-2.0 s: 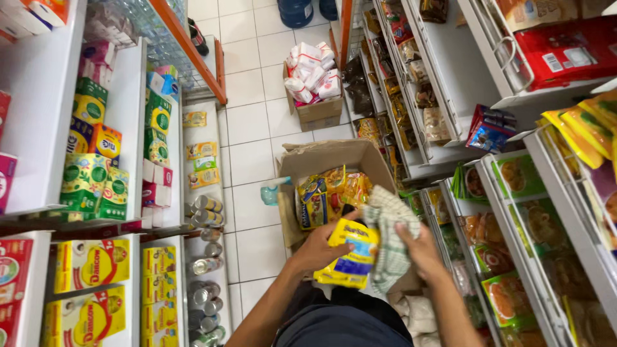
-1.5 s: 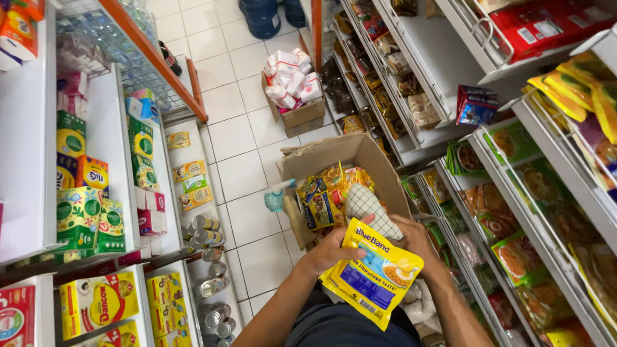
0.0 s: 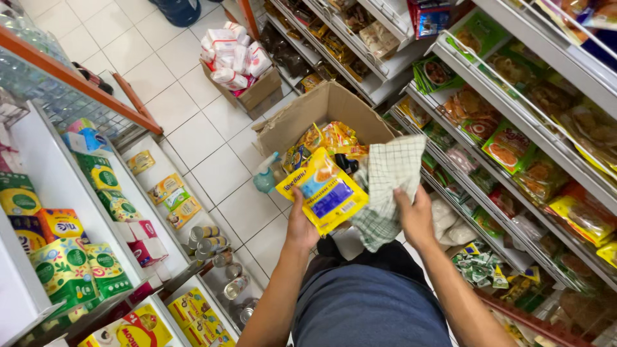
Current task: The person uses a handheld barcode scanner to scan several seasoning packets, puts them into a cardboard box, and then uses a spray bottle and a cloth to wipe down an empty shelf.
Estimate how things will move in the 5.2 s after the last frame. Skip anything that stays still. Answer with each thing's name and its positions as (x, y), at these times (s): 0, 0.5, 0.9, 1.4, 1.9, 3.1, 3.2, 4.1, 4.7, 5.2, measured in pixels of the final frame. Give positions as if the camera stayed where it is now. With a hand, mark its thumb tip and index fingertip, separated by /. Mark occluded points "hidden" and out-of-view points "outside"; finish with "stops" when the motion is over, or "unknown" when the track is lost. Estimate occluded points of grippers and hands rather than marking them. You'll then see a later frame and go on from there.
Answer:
yellow Blue Band margarine packet: (323, 191) (343, 189) (340, 193) (340, 195) (346, 201) (329, 167) (329, 165) (438, 159) (588, 118) hidden
white checkered cloth: (389, 188) (374, 217) (386, 194) (386, 194) (386, 194) (386, 194) (386, 194) (386, 194) (386, 194) hidden
black handheld barcode scanner: (346, 164) (346, 164) (346, 164) (346, 164) (348, 166) (391, 168) (391, 180) (475, 174) outside hidden
left hand: (294, 190)/(318, 178) (314, 185)/(336, 178) (331, 193)/(337, 188) (336, 195)/(333, 190) (344, 202)/(339, 199) (328, 172)/(322, 166) (326, 171)/(320, 165) (422, 178)/(413, 152) (561, 114)/(558, 92) unknown
right hand: (398, 191)/(396, 179) (384, 209)/(380, 199) (388, 194)/(386, 170) (382, 182)/(373, 176) (362, 177)/(365, 173) (386, 186)/(388, 176) (386, 197)/(389, 195) (447, 186)/(442, 169) (579, 176)/(609, 165) outside

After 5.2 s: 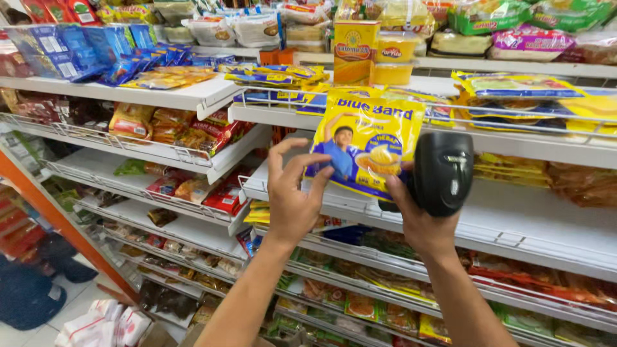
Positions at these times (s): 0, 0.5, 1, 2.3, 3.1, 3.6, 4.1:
yellow Blue Band margarine packet: (366, 142) (351, 76) (356, 79) hidden hidden hidden hidden
black handheld barcode scanner: (442, 173) (417, 79) (384, 83) outside outside outside outside
left hand: (331, 170)/(323, 158) (337, 93)/(335, 80) (349, 100)/(344, 79) outside outside outside outside
right hand: (392, 183)/(407, 171) (388, 103)/(401, 86) (368, 111)/(378, 97) outside outside outside outside

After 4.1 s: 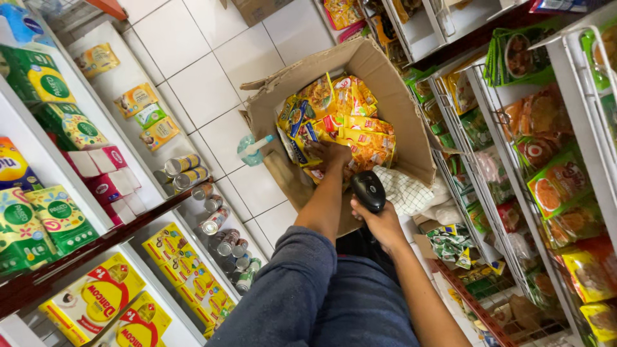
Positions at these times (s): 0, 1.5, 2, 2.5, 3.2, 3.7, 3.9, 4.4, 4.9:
black handheld barcode scanner: (368, 192) (443, 186) (444, 242) (521, 300) outside hidden hidden hidden hidden
yellow Amanda margarine packet: (305, 143) (519, 169) outside hidden hidden hidden hidden hidden hidden
left hand: (343, 143)/(316, 139) (383, 165)/(377, 143) (384, 167)/(395, 159) (472, 263)/(477, 240) outside unknown
right hand: (353, 203)/(354, 202) (407, 179)/(422, 175) (420, 242)/(419, 238) (484, 293)/(506, 274) outside unknown

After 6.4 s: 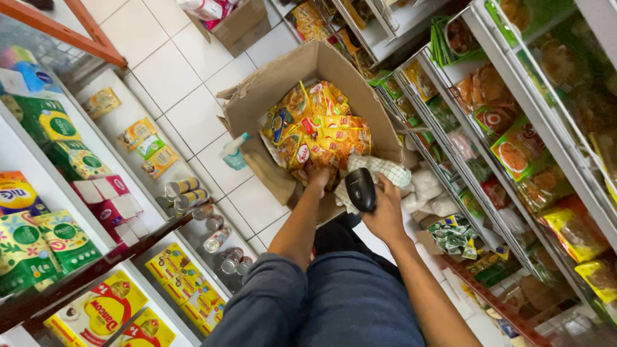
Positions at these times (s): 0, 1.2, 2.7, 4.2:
black handheld barcode scanner: (361, 190) (342, 178) (400, 205) (393, 189)
yellow Amanda margarine packet: hidden hidden (377, 167) (343, 187)
left hand: (329, 164)/(322, 157) (299, 143)/(287, 142) (369, 175)/(372, 165) (345, 181)/(359, 179)
right hand: (363, 205)/(365, 183) (334, 192)/(338, 185) (381, 215)/(389, 213) (364, 196)/(376, 186)

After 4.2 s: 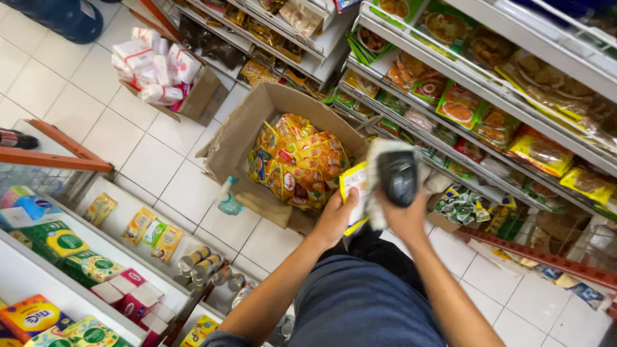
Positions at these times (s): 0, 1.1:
black handheld barcode scanner: (397, 177) (405, 156)
yellow Amanda margarine packet: (356, 197) (318, 177)
left hand: (355, 191)/(366, 185) (296, 178)/(306, 170)
right hand: (377, 195)/(383, 182) (388, 170)/(391, 164)

